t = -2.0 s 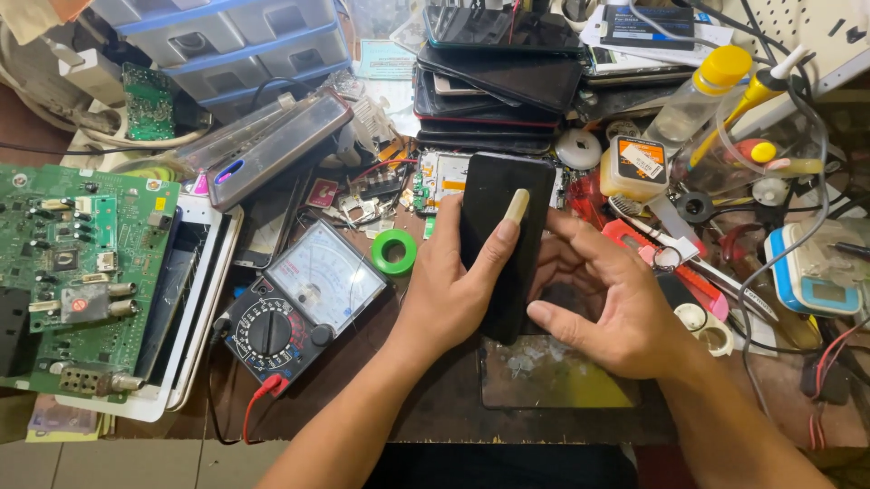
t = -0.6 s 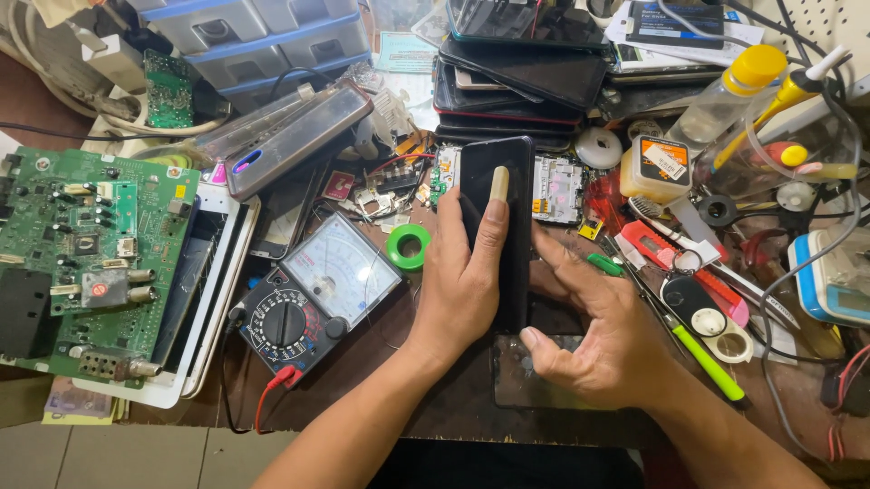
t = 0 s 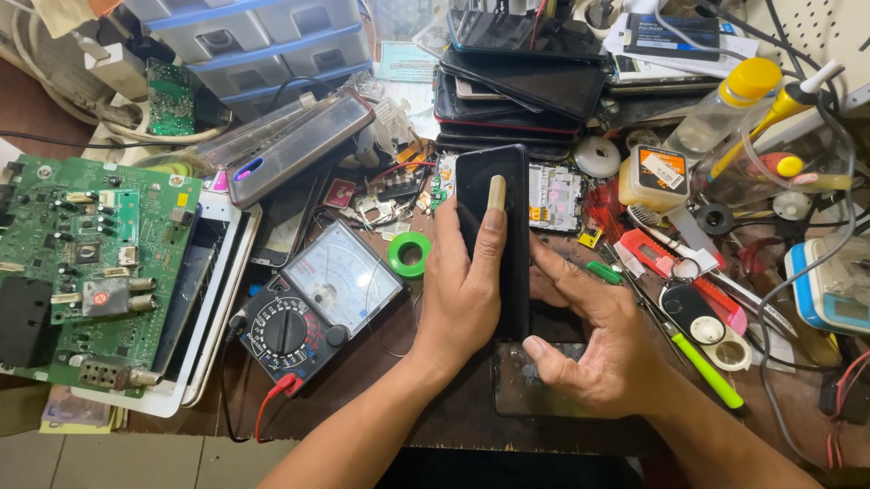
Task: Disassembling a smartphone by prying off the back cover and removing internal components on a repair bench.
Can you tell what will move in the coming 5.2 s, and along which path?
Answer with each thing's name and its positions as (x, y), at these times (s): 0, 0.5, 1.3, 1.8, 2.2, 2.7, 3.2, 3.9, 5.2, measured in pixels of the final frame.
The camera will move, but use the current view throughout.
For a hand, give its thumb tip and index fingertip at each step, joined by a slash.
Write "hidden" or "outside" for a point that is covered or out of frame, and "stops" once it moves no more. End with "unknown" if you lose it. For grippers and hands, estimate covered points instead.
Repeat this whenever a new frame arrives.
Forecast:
black smartphone: (495, 240) (497, 242) (497, 244) (496, 245) (495, 246) (497, 249) (505, 253) (517, 256) (532, 270)
left hand: (490, 213)/(488, 206) (492, 215)/(493, 204) (494, 216)/(488, 210) (493, 213)/(492, 222) (492, 214)/(488, 224) (492, 219)/(491, 217) (507, 228)/(494, 203) (520, 237)/(503, 206) (540, 258)/(519, 211)
right hand: (532, 345)/(529, 240) (534, 340)/(530, 240) (536, 345)/(534, 243) (534, 346)/(535, 246) (531, 345)/(532, 245) (530, 350)/(528, 251) (536, 342)/(528, 252) (544, 326)/(534, 256) (558, 308)/(585, 205)

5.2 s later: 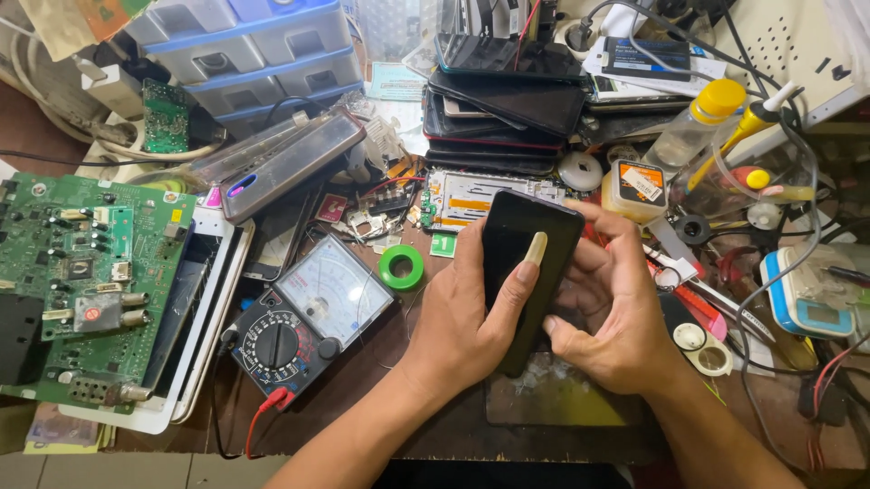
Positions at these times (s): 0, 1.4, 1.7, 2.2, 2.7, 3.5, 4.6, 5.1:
black smartphone: (519, 280) (530, 280) (519, 275) (518, 272) (518, 277) (512, 279) (494, 296) (500, 306)
left hand: (526, 268)/(505, 223) (573, 329)/(524, 224) (558, 324)/(503, 194) (530, 302)/(511, 197) (539, 313)/(524, 209) (545, 311)/(529, 208) (525, 326)/(547, 244) (536, 330)/(554, 259)
right hand: (545, 317)/(568, 216) (607, 278)/(592, 239) (598, 281)/(602, 240) (598, 275)/(598, 234) (610, 274)/(603, 250) (598, 289)/(588, 241) (580, 316)/(562, 248) (581, 297)/(570, 267)

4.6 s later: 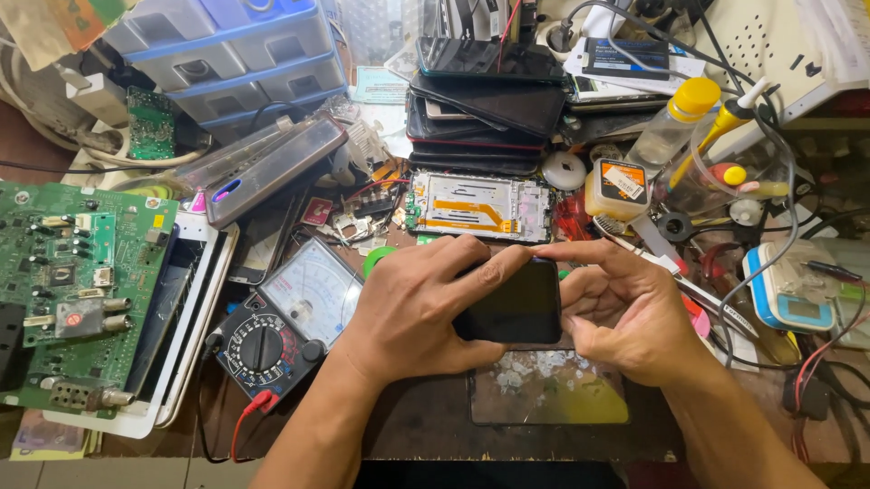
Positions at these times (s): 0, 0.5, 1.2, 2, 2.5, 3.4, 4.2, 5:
black smartphone: (476, 302) (482, 311) (491, 324) (500, 319) (491, 314) (468, 248) (462, 259) (461, 253)
left hand: (506, 331)/(525, 250) (516, 335)/(531, 265) (523, 371)/(543, 282) (510, 361)/(559, 290) (474, 368)/(541, 279) (416, 203)/(408, 169) (397, 201)/(424, 169) (409, 192)/(448, 161)
right hand: (563, 321)/(542, 253) (564, 301)/(552, 272) (580, 306)/(569, 291) (591, 319)/(590, 314) (574, 316)/(567, 308) (565, 289)/(560, 267) (546, 314)/(550, 297) (570, 299)/(548, 267)

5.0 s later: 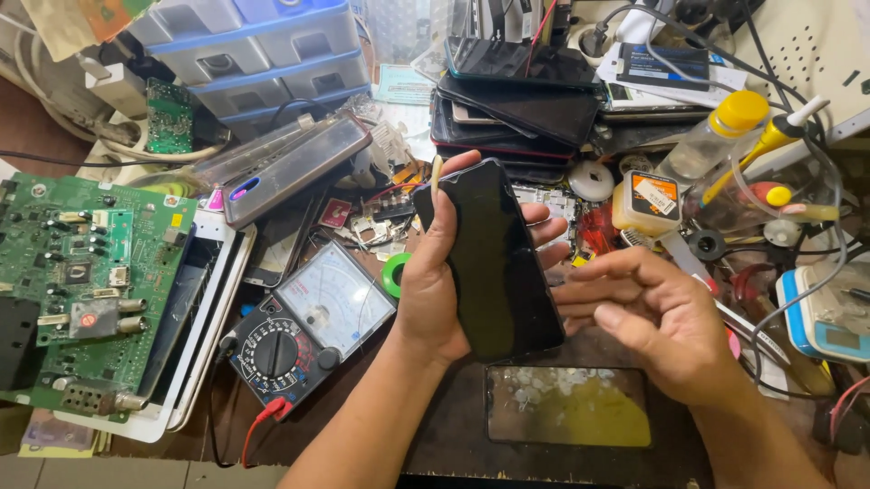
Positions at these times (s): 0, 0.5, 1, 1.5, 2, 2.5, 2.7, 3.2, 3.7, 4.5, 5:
black smartphone: (491, 261) (505, 273) (512, 278) (520, 285) (528, 297) (530, 303) (526, 302) (528, 302) (527, 306) stops
left hand: (440, 195)/(480, 164) (477, 205)/(522, 175) (497, 209)/(512, 201) (512, 217)/(493, 267) (525, 222)/(494, 271) (532, 225)/(509, 271) (529, 224)/(512, 266) (529, 224)/(532, 260) (530, 227)/(540, 258) (542, 235)/(529, 283) (535, 232)/(539, 273)
right hand: (601, 313)/(577, 278) (561, 349)/(542, 299) (555, 352)/(554, 318) (569, 350)/(557, 332) (571, 350)/(551, 317) (574, 333)/(572, 255) (573, 334)/(573, 254) (570, 322)/(583, 220) (570, 321)/(581, 221) (579, 310)/(583, 231) (581, 306)/(583, 222)

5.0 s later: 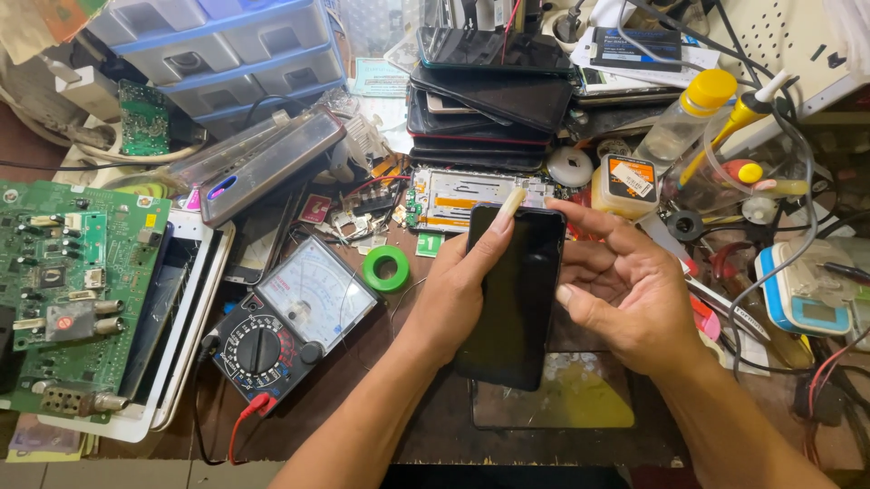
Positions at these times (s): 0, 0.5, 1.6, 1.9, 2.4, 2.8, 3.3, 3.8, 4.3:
black smartphone: (508, 297) (482, 276) (478, 269) (468, 267) (459, 270) (474, 258) (490, 253) (491, 256) (487, 260)
left hand: (507, 219)/(513, 260) (454, 190)/(514, 214) (415, 237)/(422, 168) (406, 234)/(441, 193) (425, 216)/(403, 183) (514, 242)/(419, 170) (536, 259)/(424, 167) (533, 251)/(438, 183) (530, 248)/(430, 180)
right hand: (557, 290)/(556, 207) (551, 320)/(541, 227) (546, 293)/(507, 243) (539, 306)/(531, 242) (524, 324)/(513, 269) (548, 316)/(531, 271) (562, 301)/(537, 267) stops

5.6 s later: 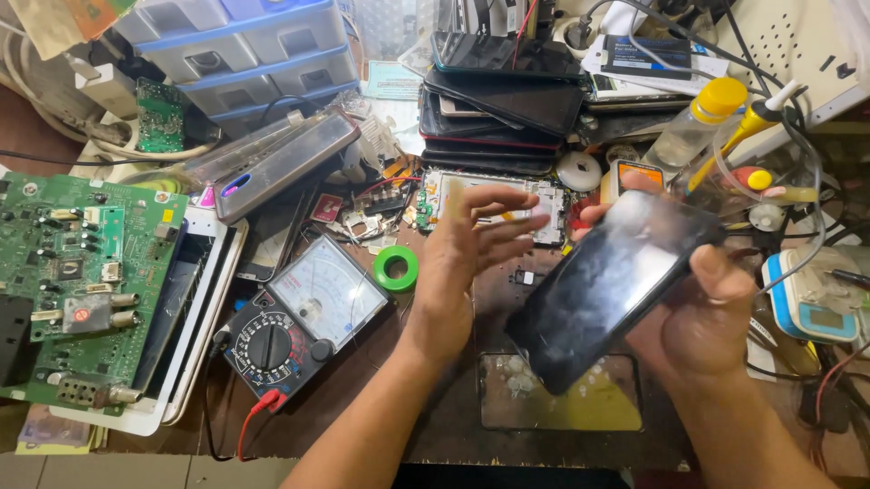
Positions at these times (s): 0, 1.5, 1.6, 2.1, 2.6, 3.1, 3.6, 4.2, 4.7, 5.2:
black smartphone: (612, 291) (493, 265) (492, 265) (478, 267) (481, 271) (482, 274) (477, 273) (468, 269) (468, 268) (464, 252)
left hand: (469, 225)/(524, 203) (526, 227)/(477, 178) (530, 229)/(479, 178) (541, 238)/(487, 178) (553, 243)/(497, 180) (550, 245)/(500, 186) (547, 241)/(493, 188) (530, 233)/(474, 183) (525, 231)/(468, 182) (474, 202)/(421, 174)
right hand: (696, 257)/(628, 183) (543, 335)/(525, 308) (540, 336)/(522, 312) (535, 337)/(525, 329) (534, 337)/(533, 342) (531, 338)/(536, 344) (538, 341)/(540, 345) (531, 340)/(515, 320) (532, 343)/(509, 317) (540, 323)/(522, 288)

